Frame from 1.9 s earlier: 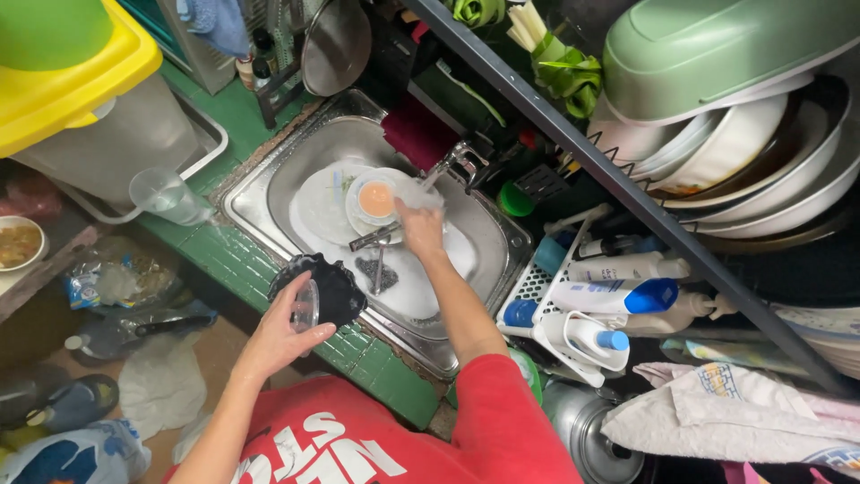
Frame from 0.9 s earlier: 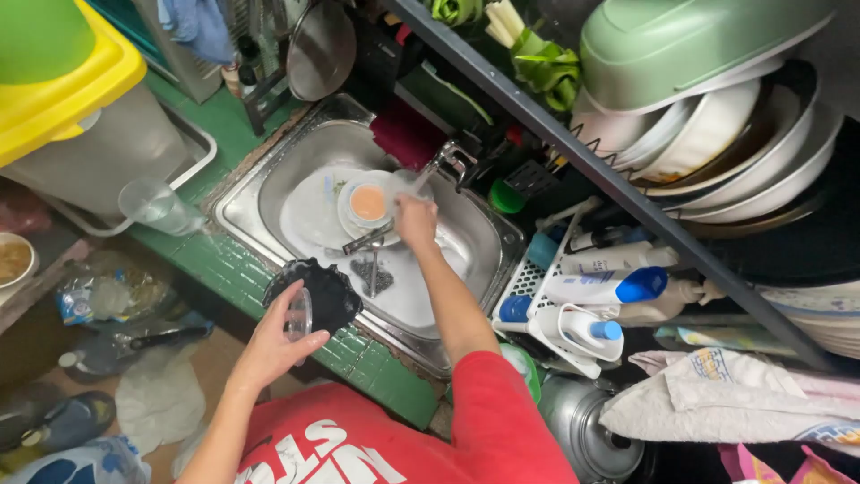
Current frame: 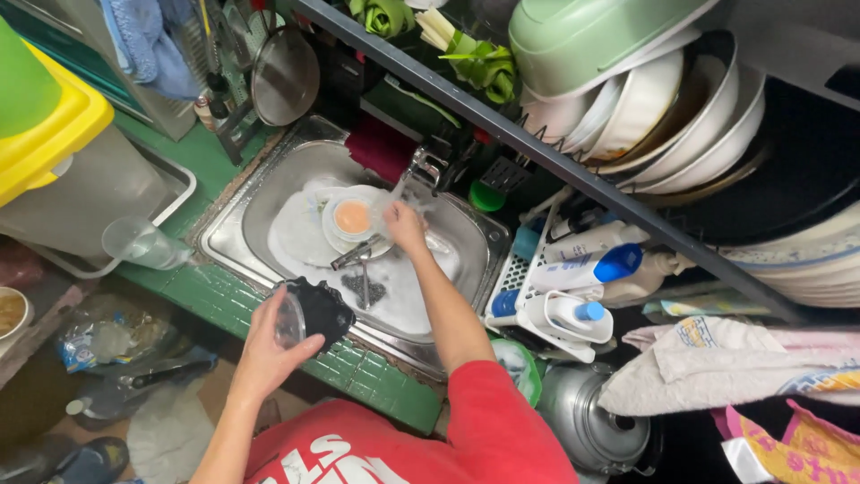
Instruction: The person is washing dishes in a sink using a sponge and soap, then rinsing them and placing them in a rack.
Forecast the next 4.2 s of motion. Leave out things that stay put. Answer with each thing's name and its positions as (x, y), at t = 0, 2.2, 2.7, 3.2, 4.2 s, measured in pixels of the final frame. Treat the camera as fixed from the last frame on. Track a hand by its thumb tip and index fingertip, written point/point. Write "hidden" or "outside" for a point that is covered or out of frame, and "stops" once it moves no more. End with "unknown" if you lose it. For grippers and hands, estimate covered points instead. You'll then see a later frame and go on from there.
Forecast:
metal tongs: (356, 253) (356, 253) (356, 253) (378, 241) (401, 245)
right hand: (387, 212)/(388, 214) (411, 311)/(404, 309) (373, 243)/(375, 246) (365, 218)/(367, 228) (382, 209)/(394, 205)

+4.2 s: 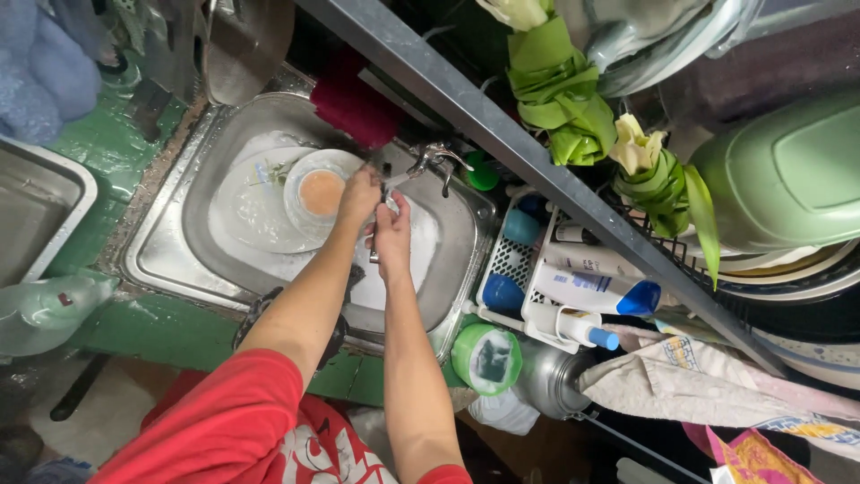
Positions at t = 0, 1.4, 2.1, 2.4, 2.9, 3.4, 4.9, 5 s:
metal tongs: (380, 218) (375, 221) (386, 227) (393, 223) (398, 215) (397, 220) (437, 307) (444, 404)
left hand: (374, 178)/(377, 184) (389, 180)/(392, 179) (378, 213)/(386, 206) (392, 206)/(392, 206) (386, 185)/(383, 176) (391, 176)/(391, 180) (366, 212)/(371, 227) (346, 243)/(351, 217)
right hand: (383, 208)/(392, 197) (388, 182)/(383, 178) (385, 204)/(373, 206) (389, 214)/(383, 204) (393, 226)/(383, 225) (399, 220)/(387, 224) (473, 314)/(472, 267) (506, 333)/(513, 273)

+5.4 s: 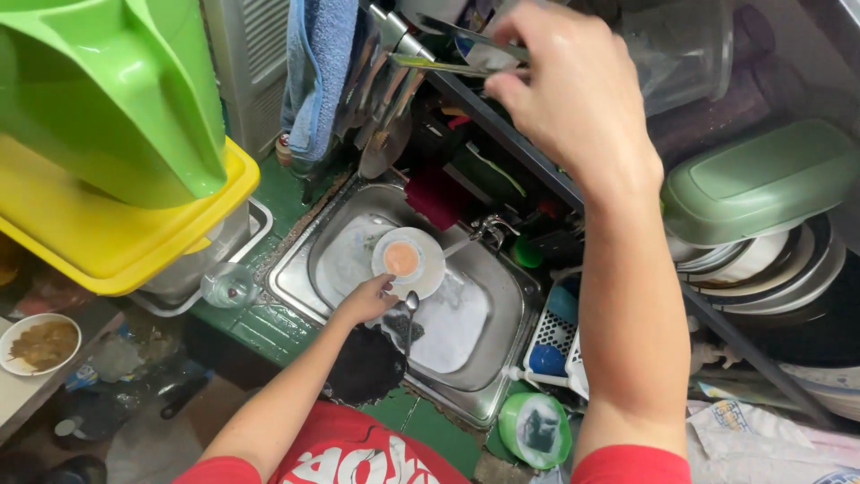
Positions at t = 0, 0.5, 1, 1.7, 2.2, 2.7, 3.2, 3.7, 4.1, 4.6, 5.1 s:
metal spoon: (410, 319) (410, 319) (412, 315) (436, 282) (430, 279) (444, 280) (441, 267) (447, 276) (449, 275) (450, 260) hidden
black scalloped bowl: (364, 364) (364, 364) (364, 364) (364, 364) (336, 329) (392, 364) (448, 412) stops
left hand: (399, 296)/(395, 275) (390, 301)/(387, 285) (384, 303)/(383, 289) (382, 313)/(381, 300) (336, 363)/(347, 345) (402, 401)/(405, 369) (423, 328)/(420, 319) (456, 240)/(453, 241) (465, 234)/(458, 242) (456, 218)/(456, 229) (450, 228)/(454, 236)

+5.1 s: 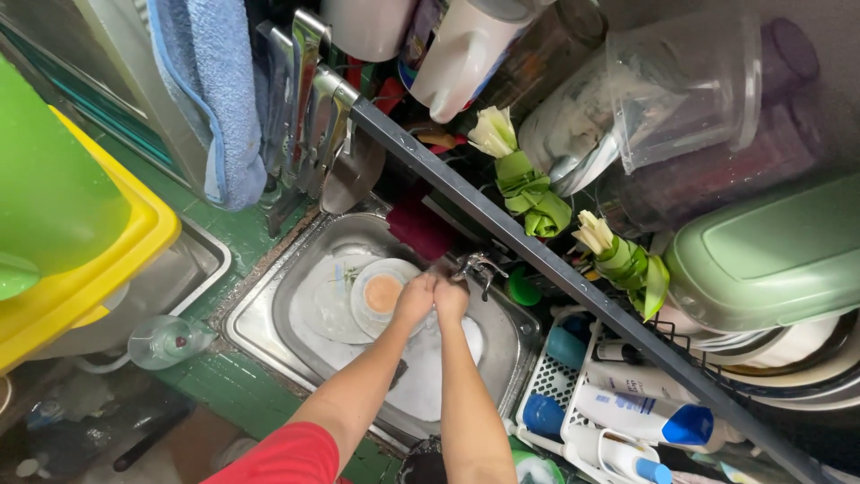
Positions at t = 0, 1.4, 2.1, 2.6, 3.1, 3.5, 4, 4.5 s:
metal spoon: hidden (429, 293) (390, 327) hidden hidden hidden hidden hidden
small white cup with orange inside: (383, 293) (383, 293) (383, 293) (383, 293) (383, 293) (383, 293) (380, 294) (416, 289)
left hand: (432, 275)/(438, 283) (413, 309)/(411, 316) (354, 353)/(358, 358) (325, 365)/(330, 365) (327, 362)/(332, 357) (332, 362)/(337, 357) (325, 372)/(331, 363) (358, 356)/(361, 347)
right hand: (439, 275)/(444, 282) (441, 291)/(439, 290) (442, 338)/(412, 314) outside/(493, 33) (371, 127)/(354, 118) (358, 336)/(349, 332) (363, 308)/(391, 279) (438, 282)/(418, 279)

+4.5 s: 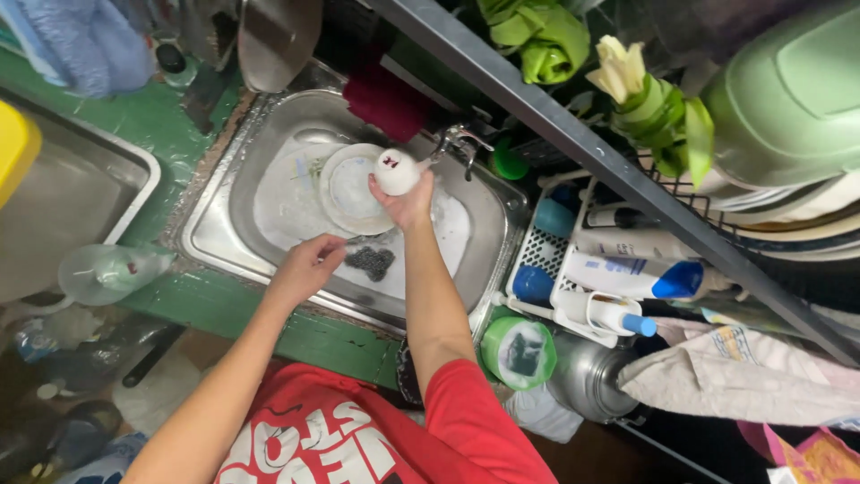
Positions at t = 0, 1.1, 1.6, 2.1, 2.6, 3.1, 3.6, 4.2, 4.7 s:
small white cup with orange inside: (396, 171) (409, 173) (409, 182) (413, 181) (400, 172) (405, 181) (413, 180) (414, 170) (411, 165)
left hand: (343, 251)/(345, 241) (424, 172)/(408, 170) (419, 163)/(419, 174) (414, 170)/(412, 175) (407, 156)/(411, 171) (405, 161)/(406, 172) (400, 168)/(402, 158) (371, 203)/(369, 197) (338, 224)/(335, 216)
right hand: (419, 160)/(396, 160) (426, 175)/(413, 177) (401, 191)/(399, 177) (418, 166)/(416, 166) (396, 193)/(387, 179) (407, 177)/(403, 174) (432, 164)/(413, 157) (380, 179)/(427, 171) (377, 170)/(420, 163)

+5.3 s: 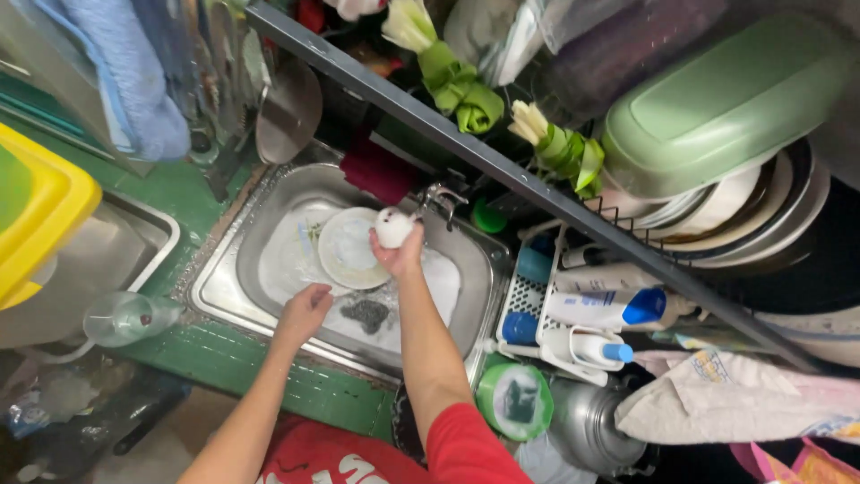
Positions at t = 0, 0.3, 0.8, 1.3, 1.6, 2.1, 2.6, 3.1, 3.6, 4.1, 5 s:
small white cup with orange inside: (392, 227) (390, 226) (395, 233) (406, 229) (398, 235) (393, 235) (408, 228) (399, 242) (388, 233) (386, 251) (518, 333)
left hand: (330, 296)/(329, 287) (333, 297)/(332, 290) (330, 298)/(330, 290) (328, 301)/(328, 294) (330, 303)/(330, 296) (329, 306)/(330, 298) (327, 307)/(326, 300) (325, 304)/(325, 297) (329, 305)/(330, 298) (351, 300)/(337, 271) (497, 381)/(525, 281)
right hand: (405, 216)/(391, 216) (371, 235)/(407, 228) (409, 221)/(400, 225) (379, 240)/(417, 230) (387, 234)/(411, 231) (370, 246)/(406, 228) (379, 237)/(419, 233) (372, 245)/(415, 230) (398, 224)/(396, 226) (401, 231)/(389, 238) (424, 318)/(419, 310)

